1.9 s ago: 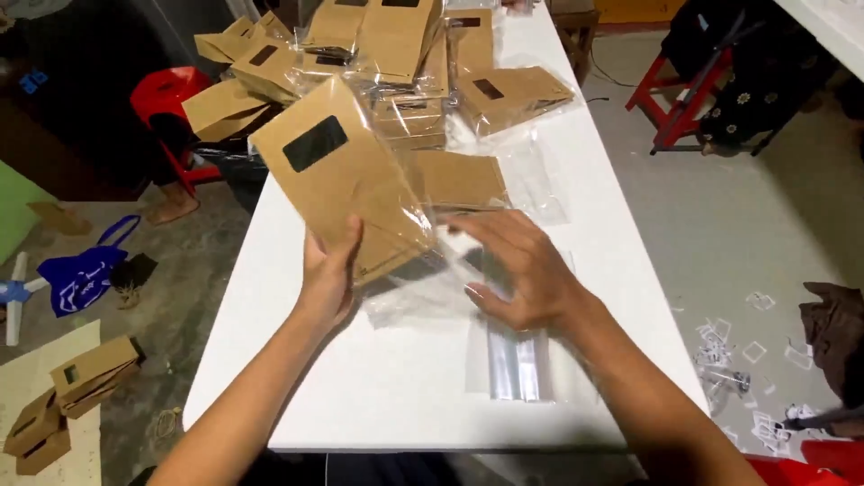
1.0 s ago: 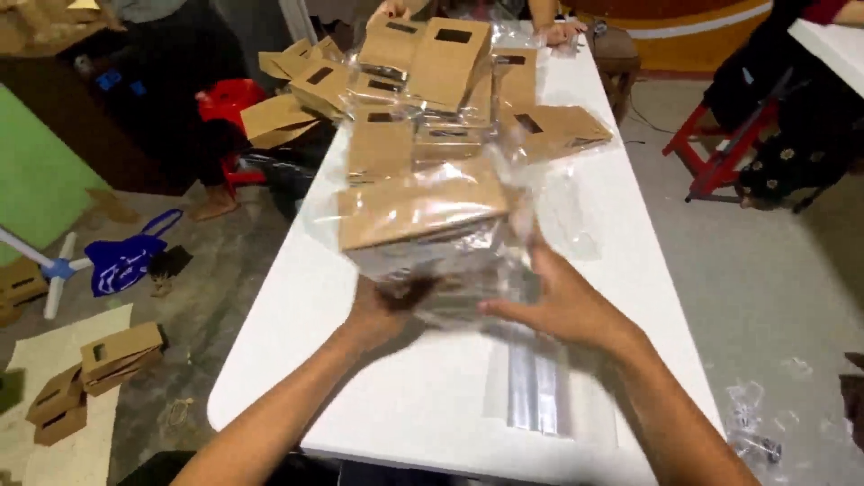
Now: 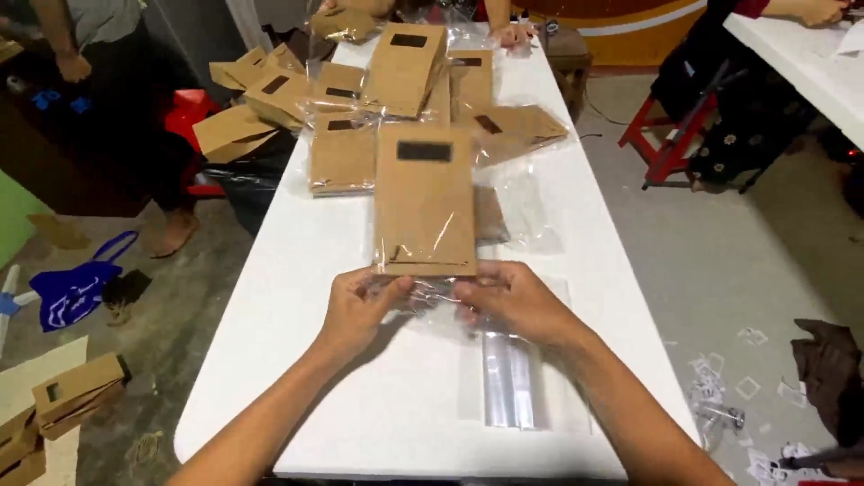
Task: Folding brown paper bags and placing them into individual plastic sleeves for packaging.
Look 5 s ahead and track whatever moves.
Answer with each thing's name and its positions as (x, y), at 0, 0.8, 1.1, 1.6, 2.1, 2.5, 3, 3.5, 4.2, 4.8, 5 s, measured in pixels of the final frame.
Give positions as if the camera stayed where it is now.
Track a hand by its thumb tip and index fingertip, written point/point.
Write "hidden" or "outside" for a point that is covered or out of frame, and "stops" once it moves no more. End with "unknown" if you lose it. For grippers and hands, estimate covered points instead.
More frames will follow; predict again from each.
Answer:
brown paper bags in a clear sleeve: (425, 203) (402, 125) (380, 134) (356, 150) (330, 226) stops
single clear plastic sleeve: hidden hidden hidden (568, 351) (568, 351) (550, 305) (530, 258) (544, 222) (578, 241) (519, 234) (514, 243)
left hand: (419, 284)/(419, 282) (395, 217)/(394, 218) (383, 191)/(381, 200) (366, 200)/(321, 194) (446, 234)/(426, 198) (532, 352)/(537, 273) (505, 288)/(484, 220) (513, 303)/(487, 220) (473, 259)/(463, 211) (412, 212)/(391, 185) (412, 214)/(391, 185)
right hand: (457, 293)/(453, 281) (442, 214)/(441, 203) (450, 195)/(453, 181) (526, 210)/(521, 209) (548, 275)/(582, 265) (556, 245)/(544, 230) (552, 227)/(550, 205) (590, 208)/(569, 210) (682, 199)/(684, 193) (659, 204)/(642, 201) (664, 206)/(647, 199)

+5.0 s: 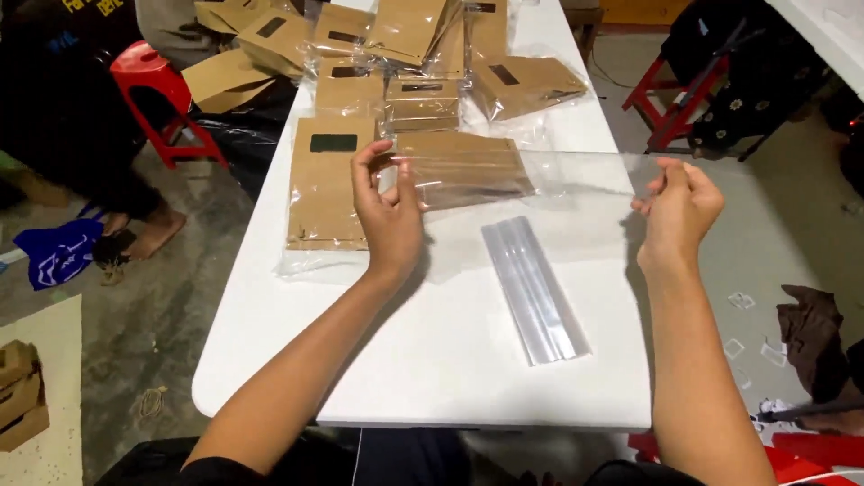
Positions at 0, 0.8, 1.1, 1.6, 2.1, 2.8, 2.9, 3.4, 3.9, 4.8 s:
folded stack of clear plastic sleeves: (535, 290) (535, 290) (518, 270) (493, 259) hidden (517, 286) (516, 279) (466, 267) (475, 298) (465, 283)
single clear plastic sleeve: (527, 196) (584, 246) (488, 410) stops
left hand: (409, 172)/(387, 140) (468, 236)/(463, 190) (474, 238)/(460, 203) (487, 239)/(419, 216) (459, 240)/(463, 175) (458, 263)/(453, 249) (458, 256)/(444, 253) (438, 265)/(429, 218) (432, 290)/(433, 253) (416, 268)/(409, 242)
right hand: (674, 170)/(656, 163) (593, 221)/(619, 219) (484, 272)/(541, 264) (500, 253)/(496, 246) (527, 245)/(486, 206) (528, 242)/(479, 213) (516, 251)/(475, 210) (511, 271)/(480, 244) (509, 308)/(495, 243) (567, 224)/(524, 213)

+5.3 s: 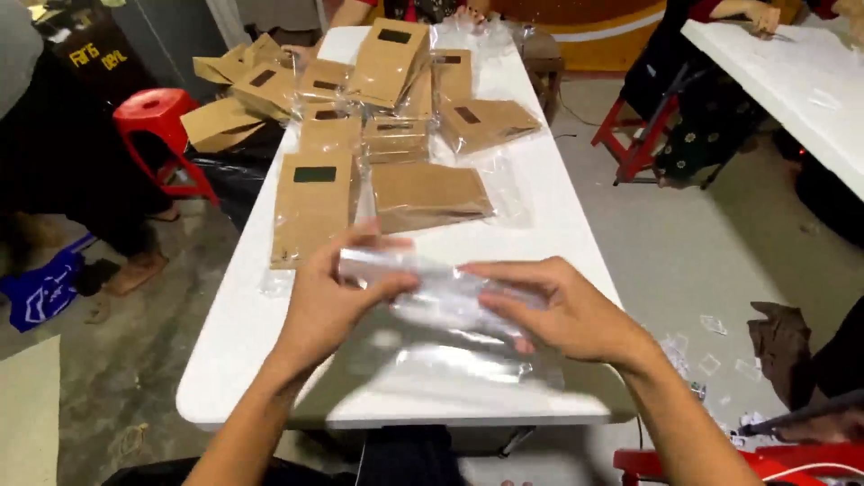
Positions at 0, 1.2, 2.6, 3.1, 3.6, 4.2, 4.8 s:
folded stack of clear plastic sleeves: (439, 290) (604, 185) (524, 66) (522, 91) stops
left hand: (415, 285)/(394, 239) (523, 299)/(526, 302) unknown
right hand: (488, 302)/(462, 276) (610, 215)/(613, 215) (524, 73)/(534, 68) (539, 183)/(551, 153) (554, 291)/(575, 263) (540, 392)/(539, 337) (536, 393)/(547, 346)

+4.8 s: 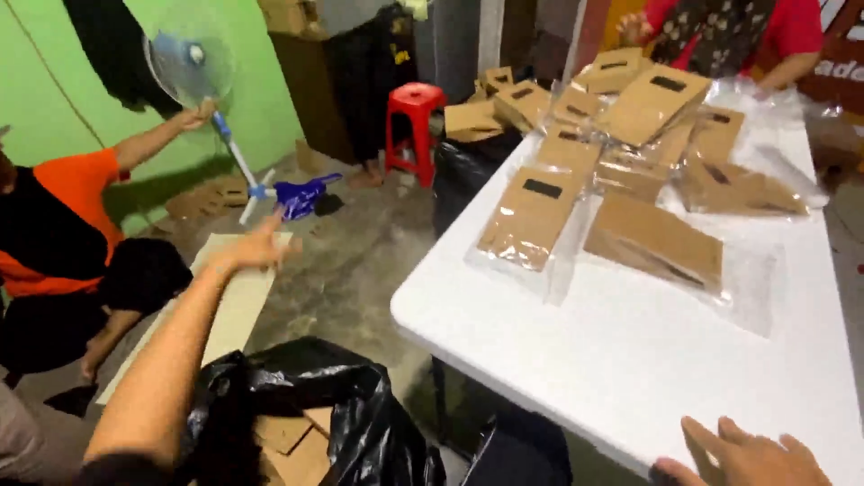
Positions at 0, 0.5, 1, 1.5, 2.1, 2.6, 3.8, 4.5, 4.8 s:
left hand: (297, 247)/(279, 211) (455, 222)/(422, 204) (451, 240)/(438, 236) (463, 190)/(447, 200) (521, 269)/(517, 190) (531, 256)/(533, 187) (469, 197)/(448, 194) (475, 201)/(465, 199) (494, 207)/(487, 179)
right hand: (656, 465)/(687, 429) (660, 458)/(680, 434) (667, 444)/(688, 441) (680, 389)/(675, 368) (653, 362)/(659, 334) (658, 364)/(663, 338) (663, 362)/(674, 329) (656, 359)/(691, 318) (656, 348)/(688, 316)

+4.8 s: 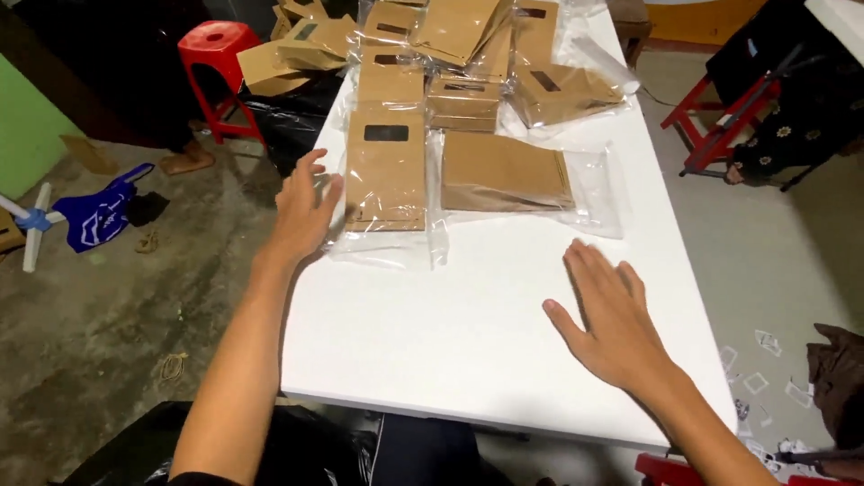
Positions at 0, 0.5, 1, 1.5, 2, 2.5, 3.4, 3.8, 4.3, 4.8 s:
left hand: (342, 187)/(324, 153) (399, 243)/(360, 165) (398, 225)/(361, 156) (324, 319)/(287, 278) outside/(294, 462) outside/(261, 446) unknown
right hand: (547, 300)/(570, 253) (528, 222)/(535, 183) (526, 197)/(538, 169) (532, 191)/(551, 154) (528, 214)/(539, 173) (538, 139)/(561, 44) outside outside/(322, 485) (542, 356)/(569, 336) (514, 342)/(542, 319)

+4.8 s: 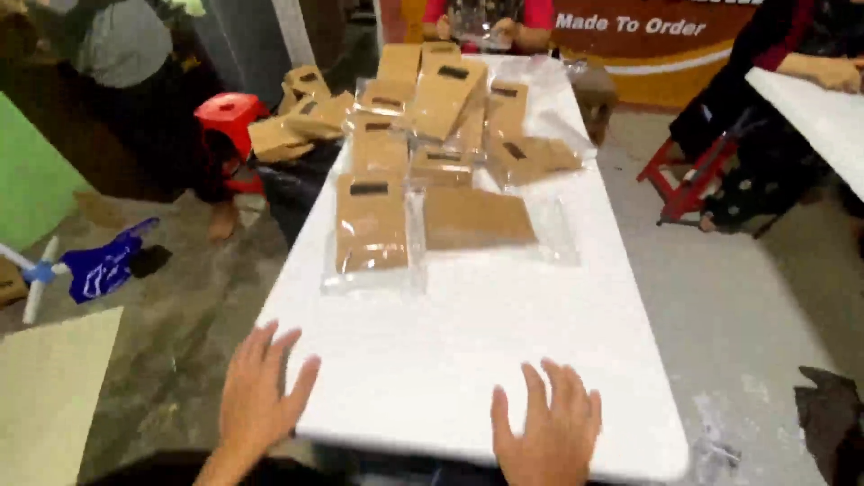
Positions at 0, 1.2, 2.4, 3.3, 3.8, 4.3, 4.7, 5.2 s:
bunch of unwrapped brown paper bags: hidden outside (351, 318) (408, 338) (537, 349) (557, 380) stops
bunch of unwrapped brown paper bags: hidden (312, 399) (312, 399) (312, 399) (312, 399) (312, 399) (312, 399) (293, 338)
left hand: (310, 368)/(290, 337) (300, 361)/(276, 333) (233, 292)/(248, 289) (335, 385)/(316, 274) (520, 369)/(434, 263) outside (193, 369)/(183, 353) (261, 299)/(177, 263)
right hand: (497, 398)/(523, 375) (499, 407)/(525, 377) (392, 386)/(466, 259) (504, 244)/(466, 214) (639, 390)/(633, 273) outside/(713, 454) (384, 462)/(421, 369) (293, 374)/(328, 247)

